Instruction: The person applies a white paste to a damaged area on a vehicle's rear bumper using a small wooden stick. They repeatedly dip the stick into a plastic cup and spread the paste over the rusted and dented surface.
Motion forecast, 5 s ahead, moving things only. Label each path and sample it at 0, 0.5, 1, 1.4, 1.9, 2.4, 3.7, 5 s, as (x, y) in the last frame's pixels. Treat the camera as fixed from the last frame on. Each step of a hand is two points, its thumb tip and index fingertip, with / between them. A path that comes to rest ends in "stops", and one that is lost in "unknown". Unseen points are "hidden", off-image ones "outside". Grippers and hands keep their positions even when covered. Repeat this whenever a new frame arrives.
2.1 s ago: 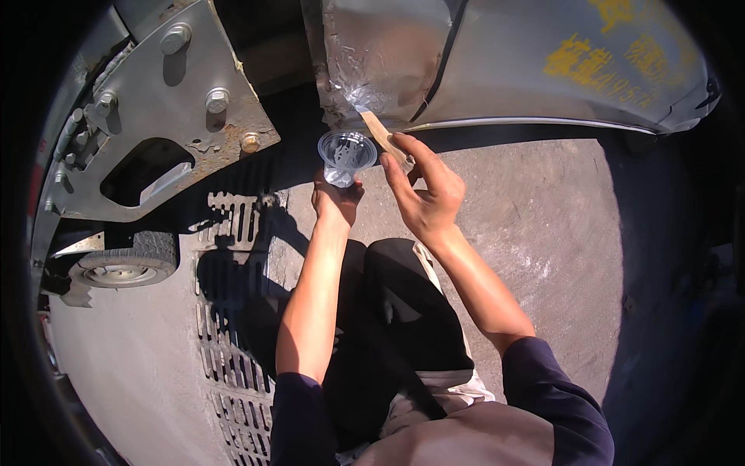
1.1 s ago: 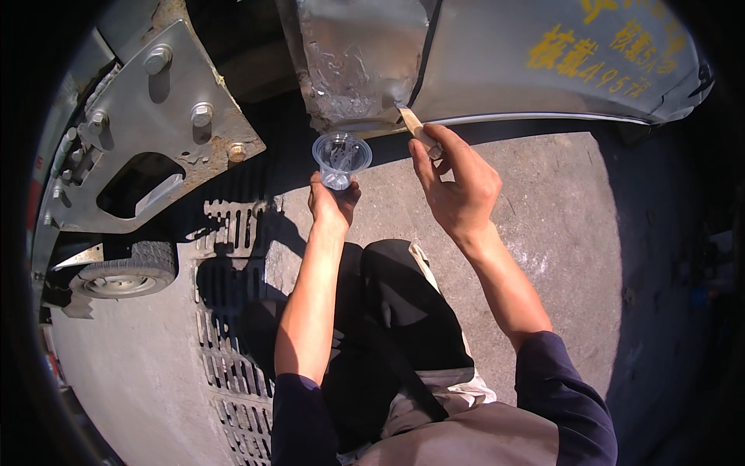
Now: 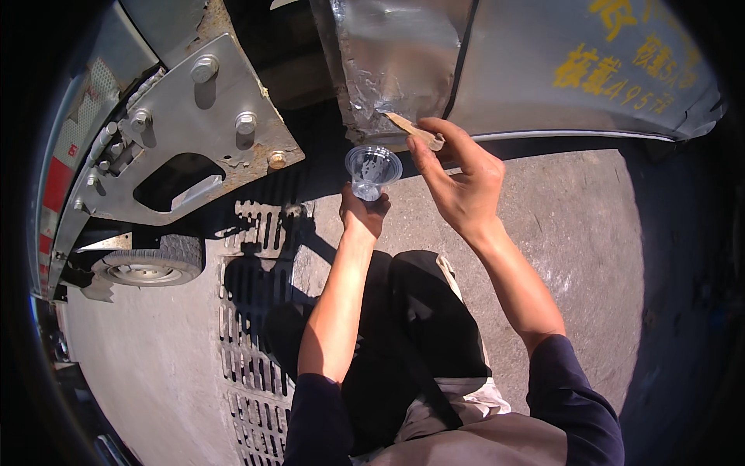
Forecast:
clear plastic cup: (371, 171) (373, 166) (377, 162) (376, 161) (375, 160) (379, 162) (377, 155) (377, 164)
small wooden stick: (411, 129) (397, 109) (412, 57) (422, 34) (416, 45) (376, 67) (366, 73) (379, 168)
right hand: (409, 141)/(425, 119) (396, 118)/(407, 98) (416, 74)/(429, 51) (437, 43)/(440, 27) (426, 58)/(433, 36) (381, 92)/(395, 55) (385, 85)/(378, 63) (381, 170)/(379, 158)

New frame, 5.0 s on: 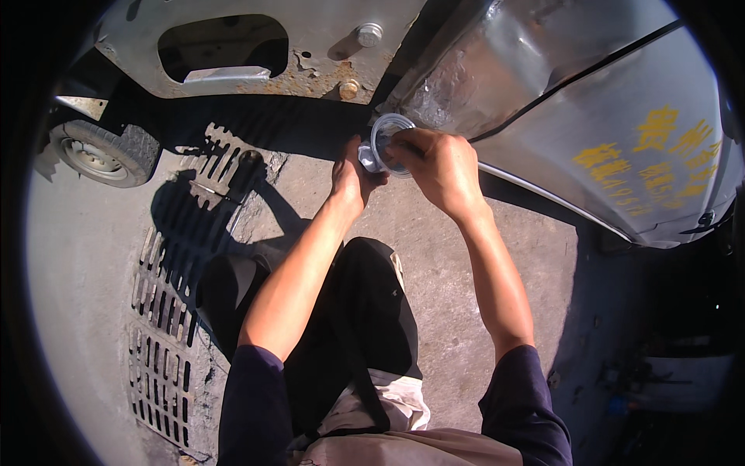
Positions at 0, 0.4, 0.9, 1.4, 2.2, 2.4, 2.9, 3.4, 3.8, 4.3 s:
clear plastic cup: (385, 146) (378, 153) (386, 129) (399, 135) (391, 138) (384, 141) (377, 145) (380, 150) stops
small wooden stick: (399, 149) (386, 158) (441, 96) (405, 111) (427, 99) (419, 103) (422, 99) (416, 103) (422, 93) (422, 97)
left hand: (355, 135)/(374, 144) (338, 141)/(360, 151) (344, 131)/(370, 141) (361, 126)/(385, 141) (354, 120)/(379, 137) (352, 127)/(376, 143) (344, 133)/(366, 148) (349, 137)/(369, 152) stops
right hand: (402, 153)/(403, 140) (390, 157)/(395, 149) (465, 104)/(473, 94) (406, 128)/(409, 110) (401, 136)/(415, 107) (399, 139)/(405, 111) (402, 131)/(409, 105) (393, 138)/(401, 111) (396, 122)/(410, 100) (404, 126)/(410, 104)

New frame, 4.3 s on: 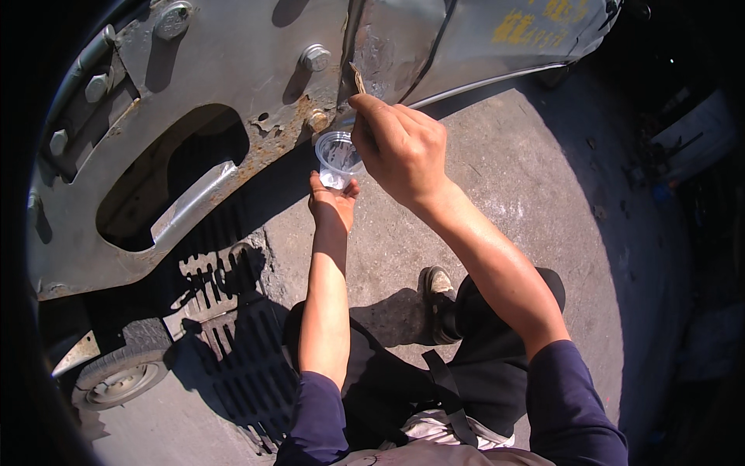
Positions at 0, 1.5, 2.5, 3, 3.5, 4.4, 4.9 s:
clear plastic cup: (338, 158) (334, 161) (330, 163) (349, 156) (357, 150) (346, 156) (344, 160)
small wooden stick: (360, 86) (356, 84) (352, 122) (354, 128) (376, 133) (362, 143) (358, 162)
left hand: (308, 169)/(332, 167) (308, 173)/(332, 171) (309, 171)/(329, 163) (316, 169)/(341, 166) (323, 165)/(347, 162) (318, 167)/(340, 164) (317, 164)/(340, 163)
right hand: (362, 121)/(357, 99) (351, 122)/(353, 101) (350, 156)/(348, 132) (361, 160)/(353, 137) (388, 143)/(380, 125) (374, 152)/(371, 138) (369, 160)/(368, 153)

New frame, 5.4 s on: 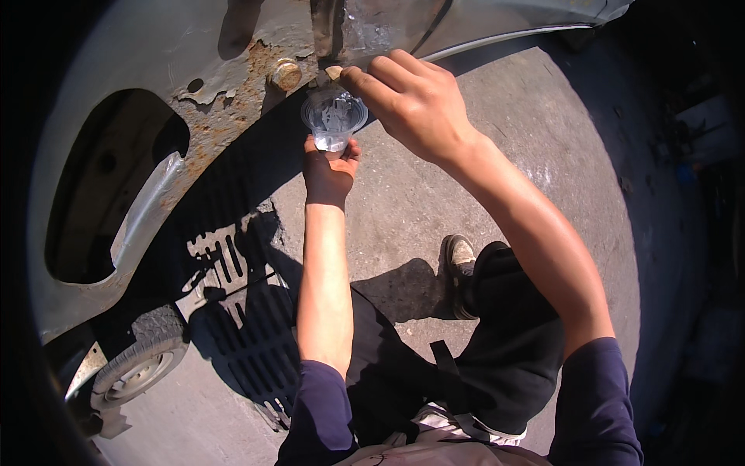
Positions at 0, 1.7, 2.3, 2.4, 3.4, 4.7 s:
clear plastic cup: (333, 119) (303, 141) (301, 145) (301, 145) (298, 146) (309, 140)
small wooden stick: (335, 75) (332, 32) (337, 32) (337, 27) (325, 34) (343, 87)
left hand: (309, 133)/(334, 126) (291, 148)/(311, 137) (289, 154)/(312, 145) (289, 154)/(312, 146) (286, 156)/(310, 147) (296, 150)/(315, 144)
right hand: (363, 98)/(351, 73) (349, 84)/(349, 67) (355, 86)/(358, 61) (355, 83)/(357, 59) (344, 86)/(346, 63) (360, 110)/(357, 94)

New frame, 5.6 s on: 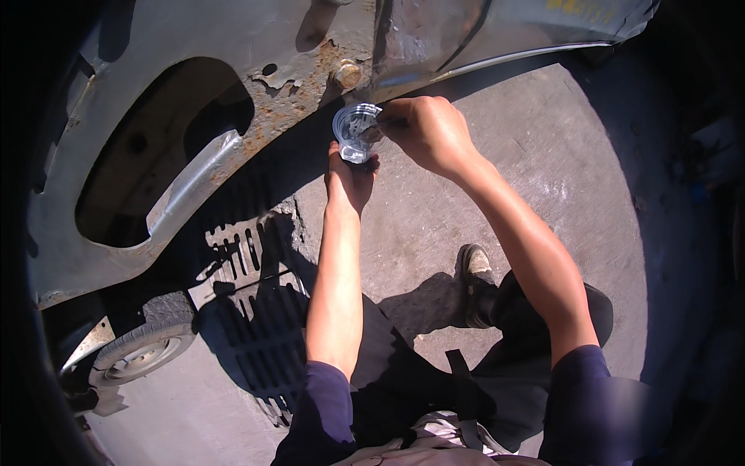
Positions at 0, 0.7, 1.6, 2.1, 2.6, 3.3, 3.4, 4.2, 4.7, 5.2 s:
small wooden stick: (375, 132) (384, 96) (382, 87) (379, 84) (398, 88) (389, 104) (392, 89) (399, 88) (401, 87) (405, 92)
right hand: (387, 131)/(383, 120) (410, 128)/(394, 105) (396, 108)/(394, 94) (391, 116)/(390, 96) (406, 115)/(404, 95) (397, 121)/(395, 104) (401, 114)/(400, 95) (416, 122)/(414, 99) (411, 120)/(415, 91) (407, 129)/(408, 97)

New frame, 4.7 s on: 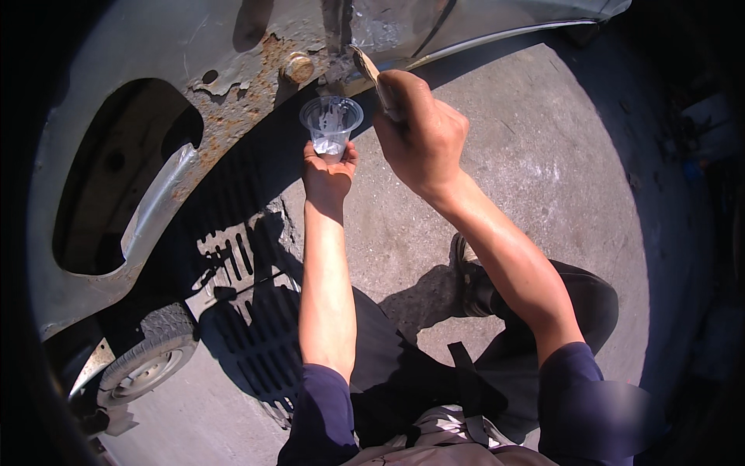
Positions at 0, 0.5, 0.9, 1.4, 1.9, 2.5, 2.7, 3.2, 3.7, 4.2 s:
small wooden stick: (372, 76) (377, 81) (383, 84) (364, 91) (372, 91) (386, 60) (368, 82) (348, 47) (354, 35) (375, 113)
left hand: (307, 138)/(332, 130) (306, 138)/(328, 129) (304, 139)/(328, 130) (304, 139)/(337, 136) (325, 148)/(325, 144) (303, 142)/(325, 132) (304, 141)/(325, 129) (304, 141)/(327, 125) (302, 143)/(323, 131) (305, 142)/(330, 133)
right hand: (386, 110)/(387, 79) (383, 120)/(380, 86) (388, 100)/(385, 83) (378, 111)/(355, 110) (386, 109)/(359, 100) (389, 83)/(378, 70) (369, 113)/(375, 69) (345, 104)/(333, 50) (352, 98)/(350, 40) (382, 134)/(385, 97)

